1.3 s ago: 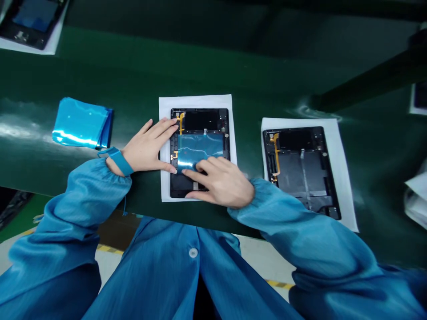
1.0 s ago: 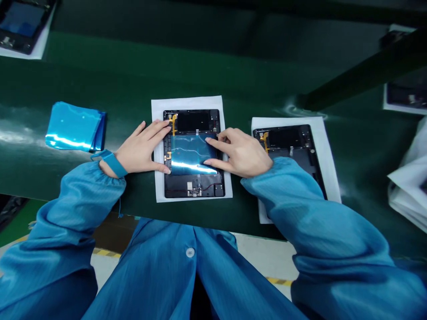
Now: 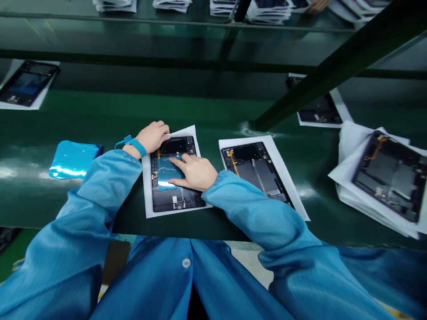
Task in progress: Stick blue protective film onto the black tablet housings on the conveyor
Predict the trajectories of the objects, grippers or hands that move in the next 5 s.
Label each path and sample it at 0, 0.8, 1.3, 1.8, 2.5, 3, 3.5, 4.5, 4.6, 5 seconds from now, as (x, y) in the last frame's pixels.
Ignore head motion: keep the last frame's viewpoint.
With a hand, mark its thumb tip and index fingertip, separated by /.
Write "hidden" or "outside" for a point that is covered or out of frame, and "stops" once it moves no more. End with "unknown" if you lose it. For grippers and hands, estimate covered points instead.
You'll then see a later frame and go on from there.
black tablet housing on white sheet: (176, 173) (166, 94) (154, 93) stops
black tablet housing on white sheet: (257, 175) (257, 175) (245, 185) (256, 180) (164, 175) (170, 172) stops
blue protective film: (173, 172) (166, 96) (154, 94) stops
blue protective film: hidden hidden hidden hidden hidden (81, 160) (114, 171) (96, 189) (124, 201) (155, 209)
left hand: (168, 136)/(168, 136) (144, 119)/(136, 105) (169, 157)/(170, 155) (233, 177)/(234, 176) (134, 166)/(130, 164) (94, 160)/(88, 165) (124, 184)/(118, 190) (86, 201)/(81, 209) (118, 220)/(114, 228) (147, 213)/(150, 202)
right hand: (169, 180)/(170, 158) (174, 107)/(179, 106) (234, 133)/(235, 131) (267, 168)/(272, 175) (180, 166)/(185, 172) (192, 167)/(197, 156) (111, 203)/(123, 183) (107, 263)/(110, 249) (127, 248)/(124, 230) (164, 215)/(153, 216)

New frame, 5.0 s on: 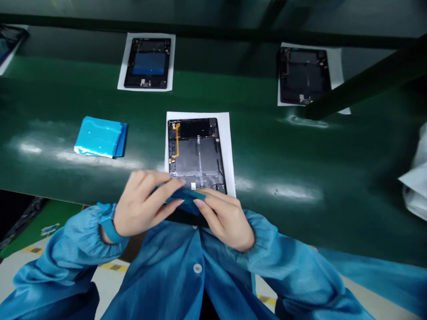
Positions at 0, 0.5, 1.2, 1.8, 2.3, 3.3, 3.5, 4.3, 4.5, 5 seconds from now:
black tablet housing on white sheet: (196, 157) (196, 157) (221, 156) (222, 154) (222, 155) (220, 157) (220, 157) (219, 157) (215, 157) (215, 159)
blue protective film: (187, 194) (202, 177) (226, 158) (226, 159) (225, 159) (223, 158) (223, 158) (221, 158) (219, 158) (217, 158)
left hand: (178, 198)/(183, 186) (197, 169)/(198, 159) (196, 174)/(193, 175) (196, 173)/(193, 174) (195, 174)/(193, 174) (194, 173)/(193, 174) (194, 174)/(193, 174) (195, 171)/(194, 170) (205, 164)/(208, 163) (203, 160)/(212, 136)
right hand: (197, 202)/(184, 202) (215, 174)/(218, 176) (238, 158)/(244, 158) (238, 161)/(246, 161) (238, 160)/(246, 160) (235, 158)/(243, 159) (236, 159)/(243, 160) (233, 160)/(239, 151) (249, 145)/(252, 143) (222, 160)/(218, 156)

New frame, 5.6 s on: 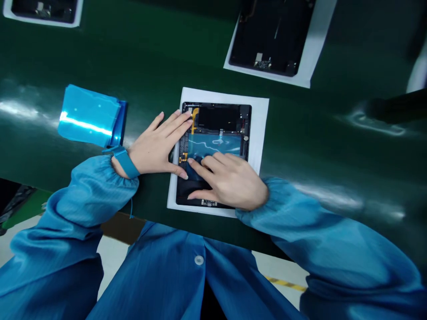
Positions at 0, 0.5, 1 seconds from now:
right hand: (190, 195)/(192, 159) (195, 201)/(198, 166) (227, 170)/(230, 140)

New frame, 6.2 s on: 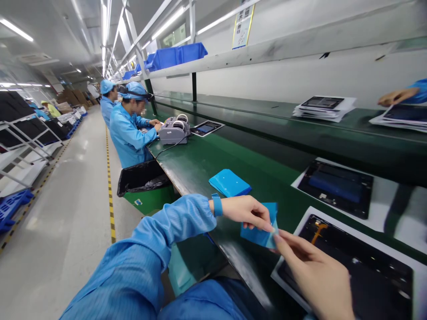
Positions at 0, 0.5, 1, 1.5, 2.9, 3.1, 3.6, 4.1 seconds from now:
black tablet housing on white sheet: (350, 271) (350, 271) (350, 271) (350, 271) (403, 302) (403, 303) (404, 303) (396, 305)
blue protective film: (260, 225) (255, 169) (299, 249) (381, 282) (414, 319) outside outside (405, 315)
left hand: (281, 239)/(264, 229) (235, 171)/(227, 172) (286, 275)/(279, 269) (352, 262)/(373, 253) (329, 297)/(315, 285) (328, 297)/(311, 285) (329, 296)/(313, 284) (322, 293)/(315, 282)
right hand: (274, 234)/(275, 232) (195, 255)/(185, 262) (289, 281)/(279, 279) outside/(367, 302) outside outside outside outside

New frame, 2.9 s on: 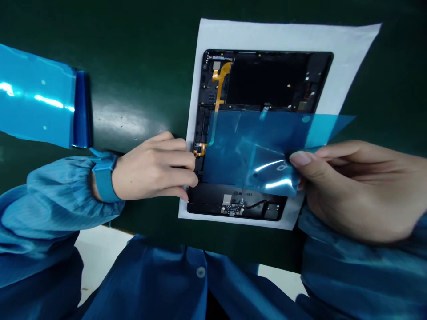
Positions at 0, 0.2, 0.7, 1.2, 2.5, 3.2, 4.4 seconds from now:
black tablet housing on white sheet: (255, 136) (255, 135) (255, 136) (249, 143) (244, 141) (247, 145) (233, 141)
blue protective film: (260, 151) (262, 151) (261, 151) (254, 149) (248, 146) (247, 146) (235, 141)
left hand: (196, 200)/(190, 184) (196, 199)/(189, 184) (197, 197)/(190, 183) (193, 195)/(189, 183) (231, 143)/(264, 130) (205, 176)/(219, 82) (203, 150)/(205, 70)
right hand: (282, 156)/(297, 155) (282, 157)/(295, 156) (282, 156)/(296, 158) (281, 155)/(291, 156) (306, 144)/(301, 141) (212, 196)/(218, 148) (270, 209)/(269, 180)

